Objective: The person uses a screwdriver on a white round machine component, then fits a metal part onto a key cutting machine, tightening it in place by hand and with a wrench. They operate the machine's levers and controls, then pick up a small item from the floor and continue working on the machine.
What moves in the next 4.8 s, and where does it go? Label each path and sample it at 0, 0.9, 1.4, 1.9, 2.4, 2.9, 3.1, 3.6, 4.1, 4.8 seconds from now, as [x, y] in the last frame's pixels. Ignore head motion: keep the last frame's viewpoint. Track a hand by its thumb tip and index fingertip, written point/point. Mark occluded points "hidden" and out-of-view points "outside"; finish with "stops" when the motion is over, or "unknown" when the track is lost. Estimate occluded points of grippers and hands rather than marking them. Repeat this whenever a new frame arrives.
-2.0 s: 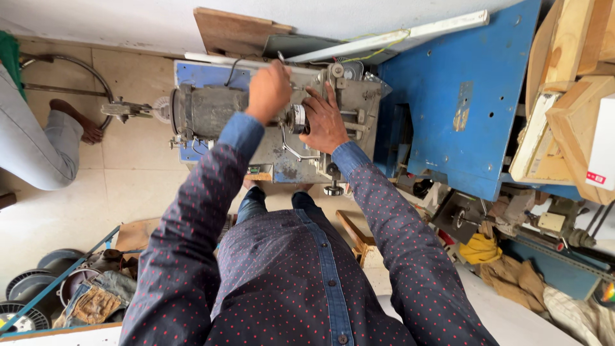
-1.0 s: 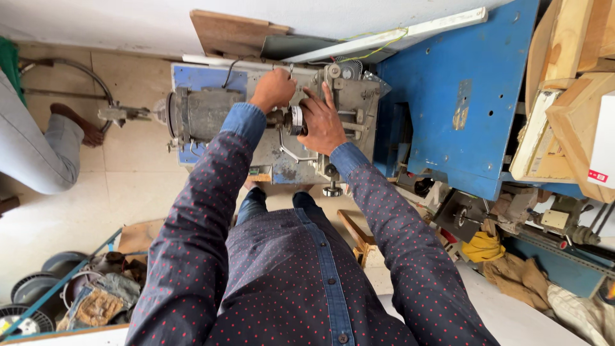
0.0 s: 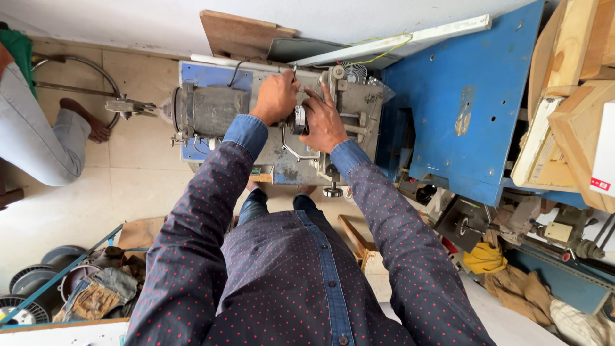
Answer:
small steel wrench: [294, 73] [264, 148] [290, 179] [292, 130] [293, 130] hidden hidden hidden [292, 122] [274, 137]
left hand: [302, 80]/[294, 80] [265, 155]/[259, 160] [287, 199]/[286, 189] [296, 150]/[291, 136] [299, 146]/[300, 139] [302, 145]/[300, 137] [301, 140]/[302, 142] [300, 140]/[300, 140] [302, 152]/[296, 137] [293, 162]/[288, 154]
right hand: [300, 133]/[301, 105] [308, 127]/[307, 108] [309, 126]/[310, 104] [309, 129]/[309, 108] [310, 129]/[309, 107] [306, 131]/[303, 105] [306, 131]/[307, 105] [306, 131]/[307, 103] [305, 137]/[312, 109] [310, 134]/[315, 104]

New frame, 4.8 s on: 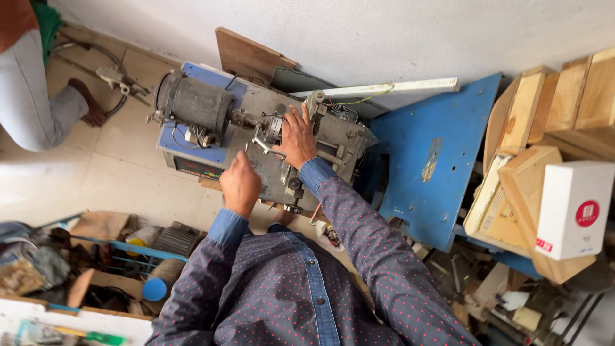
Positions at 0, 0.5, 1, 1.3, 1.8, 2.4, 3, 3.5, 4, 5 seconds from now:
small steel wrench: [246, 149] [245, 163] [248, 168] [248, 168] [248, 168] [248, 168] [248, 168] [248, 168] [248, 168] [246, 177]
long metal lever with orange tip: [318, 210] [318, 210] [318, 210] [333, 182] [361, 180] [365, 182] [366, 175] [367, 176] [360, 177] [360, 177]
sliding metal carriage with hand knob: [297, 178] [297, 178] [297, 178] [297, 178] [329, 164] [336, 150] [337, 150] [321, 158] stops
left hand: [249, 167]/[247, 159] [244, 171]/[249, 154] [224, 198]/[228, 191] [258, 237]/[270, 226] [358, 206]/[354, 194] [338, 167]/[335, 167] [343, 173]/[340, 173] [352, 182]/[347, 174] [273, 223]/[266, 217] [243, 185]/[239, 180]
right hand: [270, 142]/[280, 116] [263, 158]/[277, 111] [314, 196]/[347, 196] [308, 205]/[331, 203] [350, 208]/[346, 200] [357, 212]/[347, 199] [370, 203]/[378, 184] [368, 207]/[379, 185] [329, 198]/[328, 179] [337, 212]/[338, 208]

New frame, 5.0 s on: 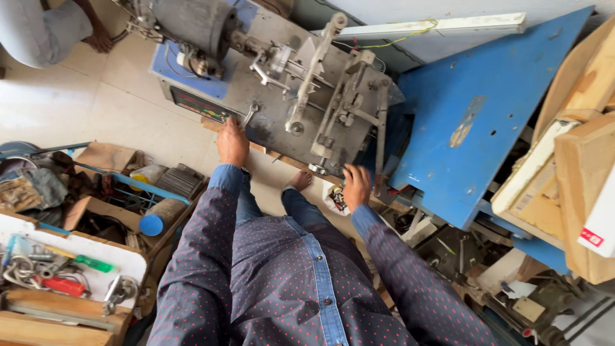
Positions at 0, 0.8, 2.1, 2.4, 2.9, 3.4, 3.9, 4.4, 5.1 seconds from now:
small steel wrench: [249, 115] [241, 138] [249, 128] stops
clear plastic bag of white parts: hidden hidden [250, 289] [248, 286] [207, 301] [175, 323] outside outside outside
left hand: [242, 121]/[238, 115] [241, 121]/[237, 115] [249, 290]/[232, 321] [240, 279]/[249, 299] [201, 315]/[199, 305] outside outside outside outside
right hand: [344, 166]/[346, 162] [289, 142]/[290, 147] [280, 202]/[278, 193] [285, 210]/[283, 200] [237, 245]/[211, 226] [175, 305]/[155, 317] [179, 290]/[161, 278] [243, 213]/[241, 199] [229, 214]/[230, 198]

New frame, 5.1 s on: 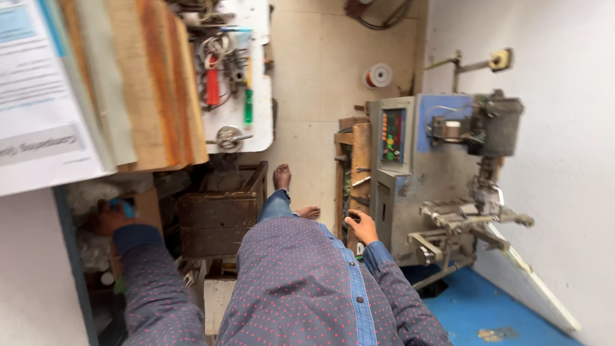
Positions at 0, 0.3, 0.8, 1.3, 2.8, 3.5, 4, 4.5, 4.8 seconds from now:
left hand: [116, 183]/[99, 194] [135, 198]/[126, 201] [332, 209]/[332, 201] [520, 238]/[522, 235] outside outside outside [477, 177]/[482, 172] [378, 158]/[377, 156]
right hand: [340, 213]/[345, 203] [353, 230]/[358, 220] [370, 293]/[376, 286] [288, 344]/[283, 344] outside outside unknown

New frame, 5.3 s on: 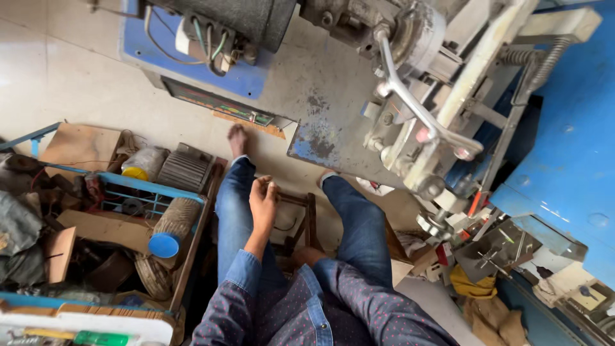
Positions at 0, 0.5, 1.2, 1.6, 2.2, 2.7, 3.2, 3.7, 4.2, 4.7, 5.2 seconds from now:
slotted round stator on a shaft: [490, 259] [490, 259] [490, 259] [490, 259] [490, 259] [490, 259] [480, 259] [457, 297] [516, 279] [531, 172] [490, 137]
dark brown wooden stool: [291, 226] [286, 227] [295, 203] [282, 195] [282, 189] stops
left hand: [276, 168]/[274, 163] [275, 175]/[269, 175] [285, 143]/[280, 139] [282, 165]/[279, 158] [291, 180]/[292, 173] [282, 171]/[284, 164] [276, 181]/[276, 173] [304, 196]/[306, 190] [327, 237]/[329, 230] [400, 251]/[403, 235] [451, 229]/[431, 211]
right hand: [284, 261]/[287, 258] [271, 272]/[269, 261] [291, 247]/[289, 239] [290, 246]/[287, 232] [336, 261]/[340, 251] [401, 263]/[404, 258] [486, 264]/[484, 261] [452, 311]/[446, 304] [491, 299]/[479, 284] [514, 200]/[500, 195] [490, 165]/[466, 162]

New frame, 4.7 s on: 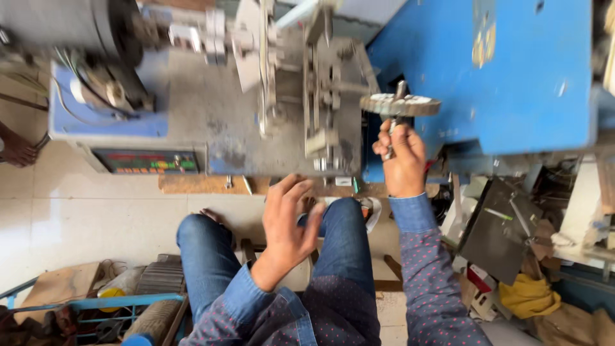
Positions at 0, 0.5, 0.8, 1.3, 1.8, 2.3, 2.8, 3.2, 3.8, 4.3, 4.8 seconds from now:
slotted round stator on a shaft: [400, 106] [359, 101] [341, 96] [337, 79] [335, 81] [334, 74] [335, 72] [334, 72] [333, 68] stops
left hand: [320, 206]/[307, 184] [348, 164]/[325, 158] [348, 169]/[324, 164] [349, 168]/[324, 162] [350, 166]/[326, 161] [349, 168]/[327, 162] [350, 168]/[328, 163] [349, 169]/[328, 162] [347, 168]/[327, 155] [355, 169]/[315, 155] [340, 108]/[330, 114]
right hand: [401, 131]/[391, 134] [369, 116]/[355, 125] [349, 107]/[336, 117] [343, 88]/[328, 99] [340, 89]/[326, 98] [337, 85]/[325, 92] [341, 84]/[326, 91] [338, 84]/[324, 91] [339, 79]/[320, 87] [344, 105]/[334, 110] [332, 176]/[337, 165]

